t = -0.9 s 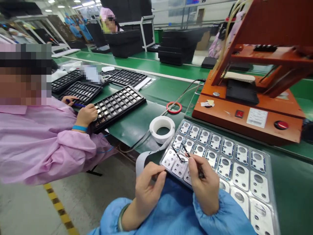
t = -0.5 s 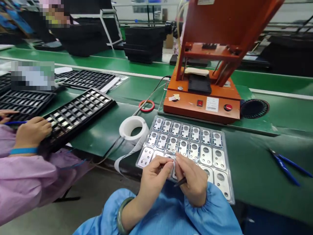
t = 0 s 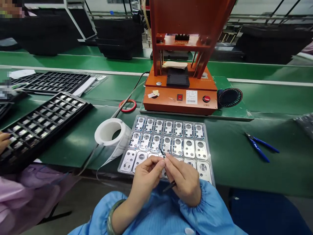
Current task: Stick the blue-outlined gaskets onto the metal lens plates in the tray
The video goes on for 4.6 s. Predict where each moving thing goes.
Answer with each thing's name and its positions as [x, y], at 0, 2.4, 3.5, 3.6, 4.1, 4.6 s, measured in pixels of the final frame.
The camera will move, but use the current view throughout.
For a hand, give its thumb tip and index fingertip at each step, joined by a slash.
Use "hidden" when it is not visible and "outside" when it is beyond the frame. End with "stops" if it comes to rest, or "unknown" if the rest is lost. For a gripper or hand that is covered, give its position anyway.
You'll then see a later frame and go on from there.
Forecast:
black tweezers: [170, 186] hidden [203, 156] stops
blue-outlined gasket: [162, 153] [198, 153] [191, 147] stops
left hand: [165, 161]/[163, 163] [193, 153]/[193, 154] [185, 149]/[186, 150] stops

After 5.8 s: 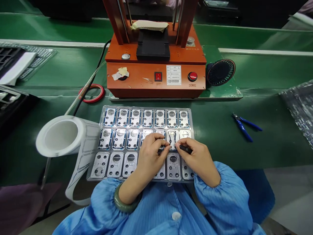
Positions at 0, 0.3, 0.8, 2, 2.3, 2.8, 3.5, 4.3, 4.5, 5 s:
black tweezers: [185, 149] [185, 152] [183, 152] [184, 150] [183, 147] [188, 154] [183, 156] [179, 157] [179, 158] [179, 161]
blue-outlined gasket: [173, 140] [173, 142] [173, 143] [173, 142] [172, 141] [173, 141] [169, 140] [164, 142] [164, 142] [160, 145]
metal lens plate: [173, 139] [173, 139] [173, 139] [173, 139] [173, 139] [173, 140] [169, 139] [164, 141] [164, 141] [160, 144]
left hand: [167, 145]/[168, 144] [166, 146]/[167, 145] [166, 146]/[167, 145] [166, 146]/[167, 145] [166, 145]/[167, 145] [166, 147]/[167, 148] [162, 146]/[160, 143] [158, 146]/[158, 140] [157, 146]/[159, 142] [153, 144]/[156, 140]
right hand: [178, 146]/[176, 148] [181, 150]/[176, 149] [182, 150]/[178, 148] [180, 150]/[178, 146] [180, 148]/[179, 146] [179, 152]/[180, 149] [173, 150]/[173, 147] [171, 152]/[170, 150] [170, 152]/[170, 151] [170, 155]/[169, 151]

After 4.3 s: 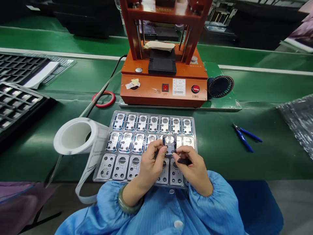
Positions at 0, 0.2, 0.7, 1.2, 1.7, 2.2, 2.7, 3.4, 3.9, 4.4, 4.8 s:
black tweezers: [183, 161] [183, 162] [183, 164] [181, 167] [181, 167] [185, 167] [185, 166] [191, 162] [189, 164] [187, 162] [182, 167]
blue-outlined gasket: [169, 146] [169, 146] [166, 149] [165, 152] [164, 153] [165, 155] [170, 159] [173, 172] [175, 176] [171, 162] [166, 159]
metal lens plate: [169, 145] [169, 146] [166, 148] [164, 152] [164, 153] [164, 154] [169, 160] [173, 172] [175, 176] [171, 163] [166, 161]
left hand: [164, 149]/[164, 144] [163, 149]/[164, 146] [159, 147]/[162, 143] [155, 147]/[160, 144] [154, 147]/[160, 144] [156, 147]/[161, 145] [162, 151]/[166, 157] [170, 157]/[169, 169] [173, 161]/[171, 172] [166, 152]/[168, 161] [168, 155]/[167, 162]
right hand: [175, 156]/[175, 153] [175, 156]/[175, 155] [174, 158]/[174, 155] [172, 160]/[172, 158] [172, 161]/[170, 158] [173, 163]/[174, 148] [174, 161]/[175, 166] [178, 158]/[179, 166] [176, 161]/[179, 167] [175, 160]/[177, 164] [171, 163]/[173, 166]

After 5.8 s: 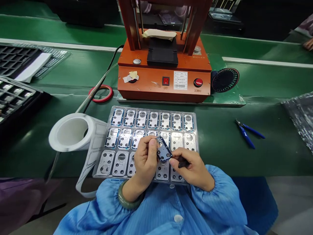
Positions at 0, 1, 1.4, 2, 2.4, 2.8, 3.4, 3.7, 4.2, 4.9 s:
black tweezers: [183, 163] [185, 163] [182, 153] stops
blue-outlined gasket: [163, 149] [169, 151] [178, 141] stops
metal lens plate: [163, 149] [168, 151] [178, 141] stops
white roll of gasket backing tape: [72, 133] [72, 133] [72, 133] [72, 133] [72, 133] [72, 133] [73, 135] [80, 123] [80, 120] [83, 112]
left hand: [153, 141]/[157, 141] [161, 145]/[164, 141] [155, 144]/[162, 139] [163, 151]/[173, 152] [161, 171]/[162, 155] [81, 194]/[51, 195] [88, 146]/[87, 140] [77, 137]/[88, 132] [92, 134]/[90, 125] [75, 164]/[54, 150]
right hand: [172, 160]/[171, 161] [174, 158]/[176, 163] [179, 149]/[184, 153] [175, 150]/[181, 154] [175, 152]/[182, 154] [176, 152]/[181, 154] [176, 149]/[181, 154] [176, 150]/[181, 154] [175, 149]/[179, 154] [176, 150]/[181, 152]

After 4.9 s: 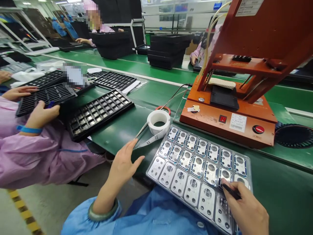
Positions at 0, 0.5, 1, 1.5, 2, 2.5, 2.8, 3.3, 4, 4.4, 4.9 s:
black tweezers: [231, 191] [232, 192] [232, 192] [232, 192] [231, 192] [230, 192] [231, 193] [231, 192] [263, 215] [254, 216] [275, 227]
blue-outlined gasket: hidden hidden hidden hidden hidden [139, 152] [137, 153] [125, 159] [211, 182] [228, 193] [244, 192]
left hand: [142, 155]/[138, 140] [134, 165]/[142, 155] [139, 160]/[134, 150] [145, 159]/[135, 149] [142, 157]/[133, 148] [138, 154]/[137, 150] [137, 155]/[138, 151] [124, 162]/[121, 161] [203, 180]/[201, 172] [221, 190]/[220, 181] [229, 190]/[222, 176]
right hand: [223, 185]/[227, 191] [224, 183]/[229, 194] [224, 184]/[229, 193] [224, 186]/[229, 193] [223, 186]/[228, 192] [223, 185]/[228, 194] [223, 187]/[228, 194] [224, 186]/[229, 194] [247, 196]/[242, 197] [236, 200]/[231, 200] [253, 205]/[249, 210]

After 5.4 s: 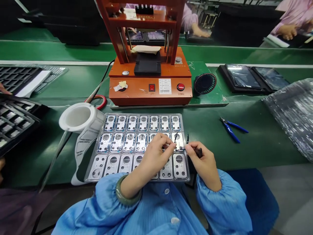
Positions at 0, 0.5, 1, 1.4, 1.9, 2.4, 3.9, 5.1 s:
black tweezers: [198, 151] [193, 150] [192, 150] [191, 150] [191, 151] [191, 151] [187, 154] [188, 159]
left hand: [174, 144]/[173, 148] [173, 145]/[173, 149] [173, 145]/[173, 148] [173, 144]/[173, 147] [173, 145]/[173, 148] [173, 145]/[173, 147] [173, 147]/[172, 147] [171, 145]/[171, 133]
right hand: [185, 147]/[184, 151] [183, 146]/[184, 152] [182, 145]/[184, 151] [182, 145]/[183, 152] [182, 146]/[183, 151] [182, 146]/[183, 151] [183, 153]/[181, 154] [181, 150]/[180, 151]

